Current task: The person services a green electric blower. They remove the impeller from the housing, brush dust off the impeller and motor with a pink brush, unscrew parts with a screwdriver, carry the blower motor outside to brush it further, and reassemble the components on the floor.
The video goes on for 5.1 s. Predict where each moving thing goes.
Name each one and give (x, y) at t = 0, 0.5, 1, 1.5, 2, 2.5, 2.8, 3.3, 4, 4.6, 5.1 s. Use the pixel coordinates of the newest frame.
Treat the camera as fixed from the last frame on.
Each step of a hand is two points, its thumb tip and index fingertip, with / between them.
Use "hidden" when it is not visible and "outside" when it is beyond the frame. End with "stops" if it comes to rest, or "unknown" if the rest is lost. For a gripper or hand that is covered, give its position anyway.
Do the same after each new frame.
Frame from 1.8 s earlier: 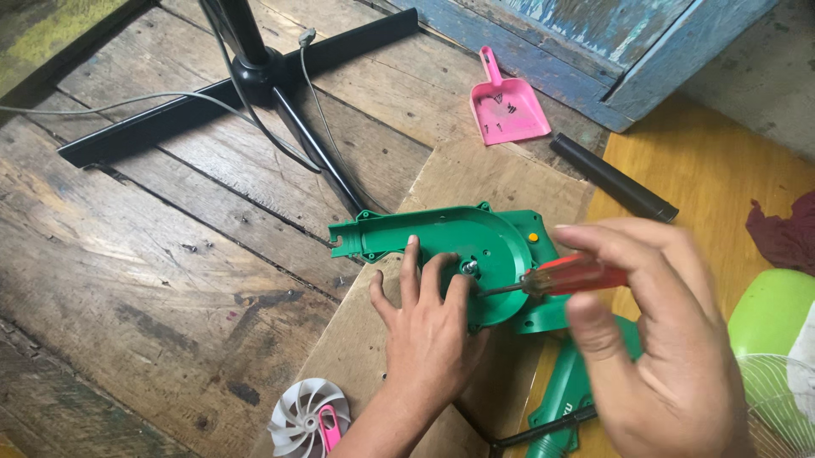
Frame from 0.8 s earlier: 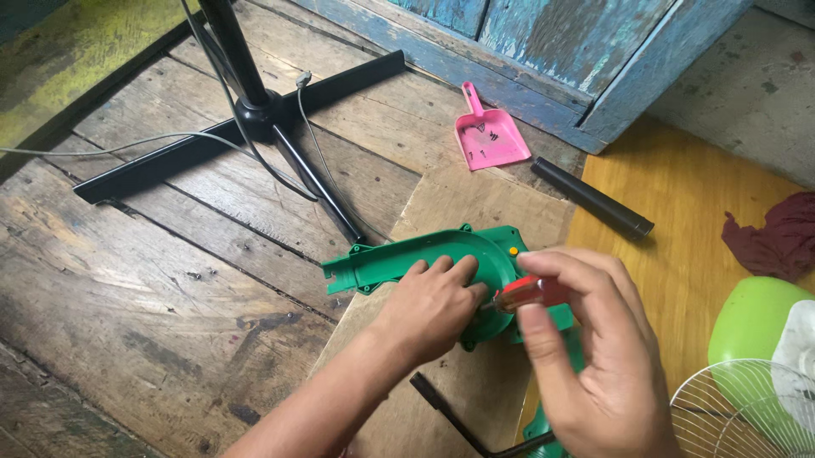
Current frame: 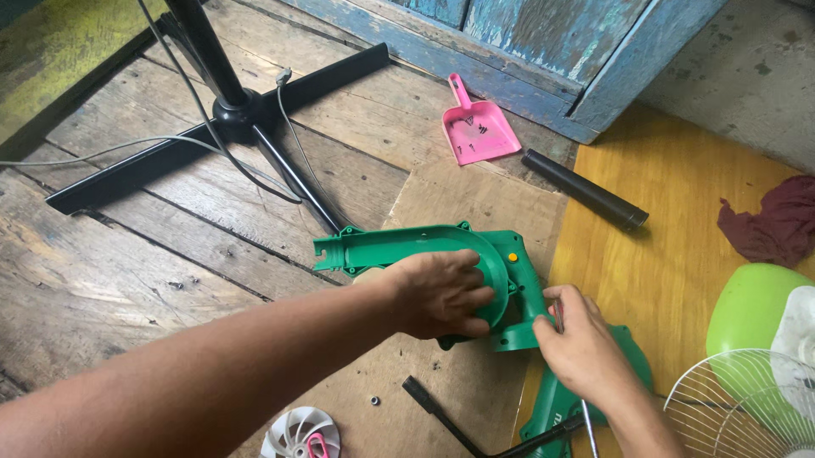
red-handled screwdriver: (569, 356) (564, 353) (560, 360) (561, 361) (562, 375) (563, 378) (560, 382) (527, 335) (504, 356) (539, 319) (596, 307)
green blower housing half with open interior: (433, 267) (430, 267) (423, 266) (423, 266) (425, 262) (426, 263) (429, 265) (432, 269) (424, 305) (450, 267) (471, 239)
green blower motor body with handle: (520, 293) (520, 294) (519, 288) (520, 289) (521, 296) (520, 296) (522, 297) (525, 273) (517, 262) stops
left hand: (455, 327)/(463, 325) (444, 324)/(453, 313) (435, 321)/(442, 305) (427, 310)/(416, 303) (435, 312)/(422, 303) (441, 311)/(430, 301) (435, 311)/(426, 301) (438, 276)/(426, 275) (446, 141)/(442, 137) (371, 191)/(369, 169) (295, 314)/(305, 286)
right hand: (542, 315)/(552, 292) (535, 313)/(548, 292) (531, 314)/(547, 288) (531, 312)/(547, 287) (532, 306)/(548, 285) (531, 308)/(548, 288) (528, 308)/(543, 287) (482, 294)/(510, 283) (474, 351)/(490, 328) (510, 311)/(515, 293) (548, 288)/(556, 261)

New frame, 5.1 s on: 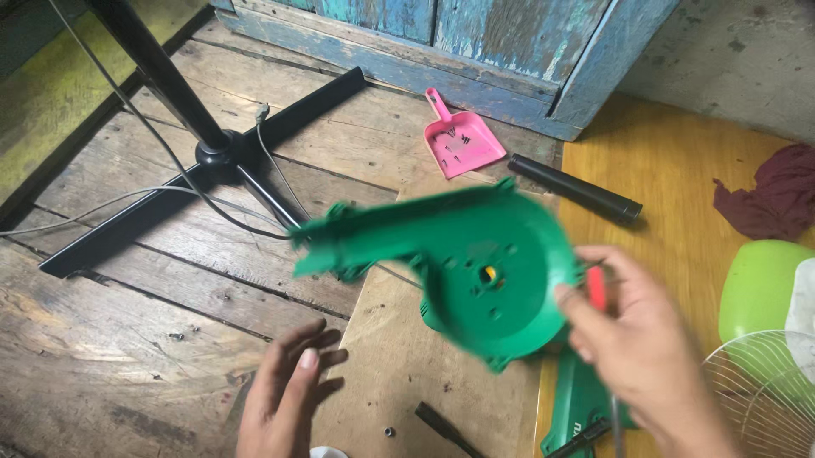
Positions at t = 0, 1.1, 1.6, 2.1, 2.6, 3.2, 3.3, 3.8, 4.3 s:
red-handled screwdriver: (600, 312) (467, 428) stops
green blower housing half with open interior: (465, 258) (328, 350) stops
green blower motor body with handle: (510, 286) (510, 286) (492, 281) (487, 282) (477, 290) (479, 292) (479, 291) (479, 287) (487, 291)
left hand: (298, 352)/(306, 320) (355, 385)/(322, 358) (469, 340)/(434, 286) (440, 357)/(420, 284) (440, 356)/(410, 286) (436, 365)/(413, 289) (437, 366)/(413, 289) (444, 353)/(415, 287) (463, 358)/(416, 285)
right hand: (550, 296)/(555, 266) (505, 332)/(512, 348) (511, 304)/(521, 294) (530, 310)/(538, 278) (527, 309)/(536, 276) (526, 312)/(532, 282) (526, 311)/(532, 283) (523, 309)/(534, 280) (526, 313)/(532, 290)

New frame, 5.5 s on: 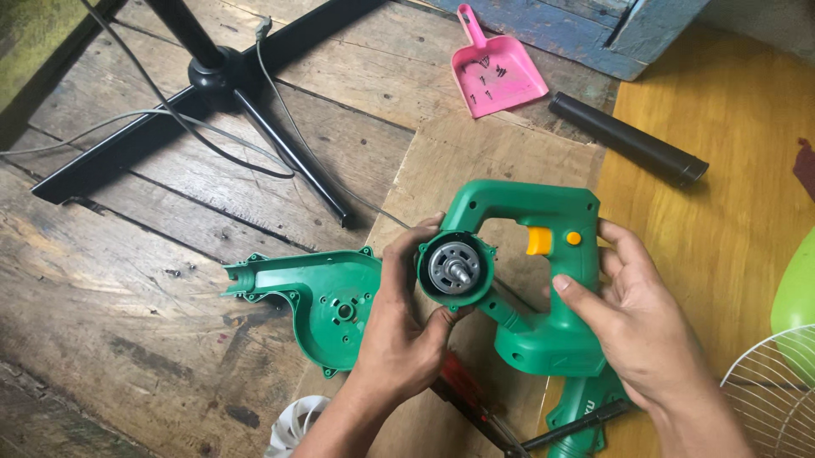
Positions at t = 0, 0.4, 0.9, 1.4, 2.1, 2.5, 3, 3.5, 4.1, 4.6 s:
green blower motor body with handle: (520, 270) (521, 277) (443, 278) (321, 268) (250, 234) hidden hidden hidden hidden hidden
pink hand brush: hidden hidden outside (363, 446) outside hidden hidden hidden hidden hidden
left hand: (458, 307)/(433, 228) (462, 321)/(422, 232) (325, 230)/(381, 234) (166, 252)/(214, 231) (21, 219)/(99, 181) unknown
right hand: (559, 277)/(576, 225) (556, 265)/(552, 246) (515, 256)/(489, 255) (363, 444)/(395, 387) (519, 457)/(443, 448) unknown

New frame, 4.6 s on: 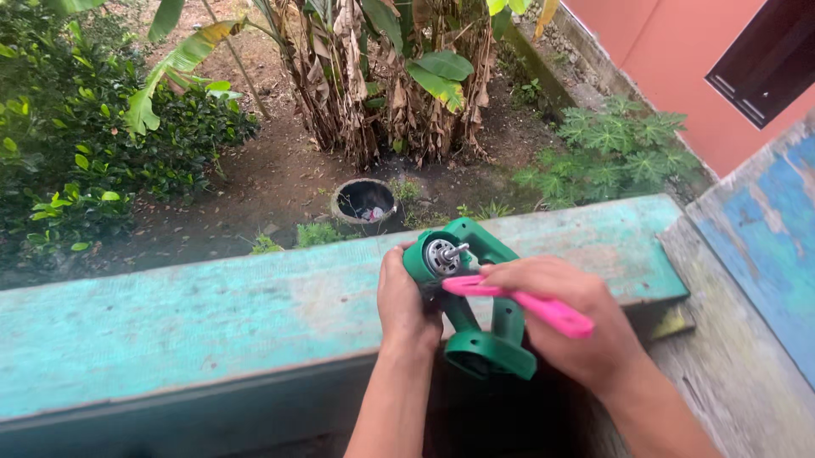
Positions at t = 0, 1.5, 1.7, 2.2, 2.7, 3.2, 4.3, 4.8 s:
green blower motor body with handle: (469, 290) (447, 236) (442, 234) (427, 217) (418, 215) (433, 211) (445, 221) (431, 218)
pink hand brush: (509, 295) (457, 109) (445, 98) (442, 107) (462, 93) (466, 81) (512, 71) (476, 132)
left hand: (398, 249)/(414, 240) (394, 194)/(408, 195) (388, 195)/(401, 194) (364, 204)/(374, 198) (363, 206)/(374, 198) (370, 200)/(382, 192) (382, 202)/(395, 197) (371, 216)/(381, 208)
right hand: (505, 300)/(484, 278) (478, 155)/(462, 150) (457, 158)/(448, 147) (435, 168)/(424, 162) (448, 157)/(444, 154) (465, 136)/(464, 132) (507, 124)/(499, 121) (477, 196)/(459, 185)

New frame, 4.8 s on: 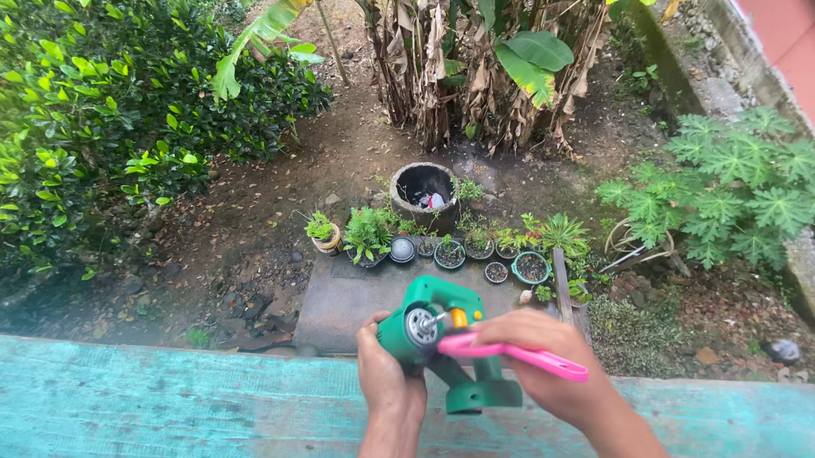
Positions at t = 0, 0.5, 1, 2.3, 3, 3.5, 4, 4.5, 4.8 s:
green blower motor body with handle: (446, 341) (438, 354) (424, 346) (412, 322) (431, 328) (484, 393) (481, 401) (470, 398) (478, 399)
pink hand brush: (497, 350) (467, 393) (514, 357) (495, 348) (477, 349) (473, 289) (420, 293) stops
left hand: (371, 327)/(387, 314) (365, 329)/(383, 322) (355, 331)/(373, 318) (343, 330)/(360, 315) (378, 320)/(393, 308) (445, 318)/(462, 336) (451, 319)/(475, 340) (448, 339)/(471, 363) (450, 346)/(473, 370)
right hand: (503, 362)/(478, 347) (502, 377)/(478, 360) (492, 353)/(482, 328) (461, 381)/(504, 352) (470, 363)/(472, 346) (467, 283)/(473, 291) (410, 290)/(437, 291) (401, 284)/(416, 281) (414, 280)/(440, 280)

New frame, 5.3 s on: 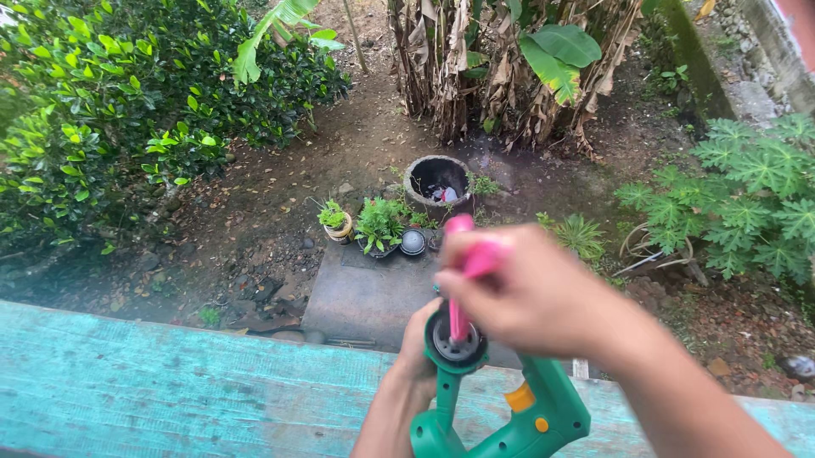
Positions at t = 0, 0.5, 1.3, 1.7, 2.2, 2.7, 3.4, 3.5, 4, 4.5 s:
green blower motor body with handle: (494, 388) (453, 323) (430, 296) (425, 300) (424, 317) (442, 333) (443, 358) (445, 357) (449, 342) (452, 312)
pink hand brush: (463, 277) (513, 391) (465, 379) (492, 348) (505, 331) (507, 332) (499, 328) (498, 328) (493, 364) (569, 398)
left hand: (452, 294)/(474, 306) (377, 279)/(403, 276) (356, 279)/(381, 268) (352, 282)/(376, 272) (361, 282)/(387, 275) (377, 282)/(398, 277) (392, 293)/(413, 295) (393, 295)/(414, 294) (378, 284)/(405, 287) (359, 291)/(385, 285)
right hand: (441, 281)/(450, 282) (506, 401)/(469, 337) (486, 373)/(462, 346) (510, 361)/(497, 340) (515, 358)/(490, 336) (519, 355)/(502, 335) (508, 357)/(483, 340) (509, 358)/(480, 343) (503, 388)/(476, 362) (567, 382)/(578, 331)

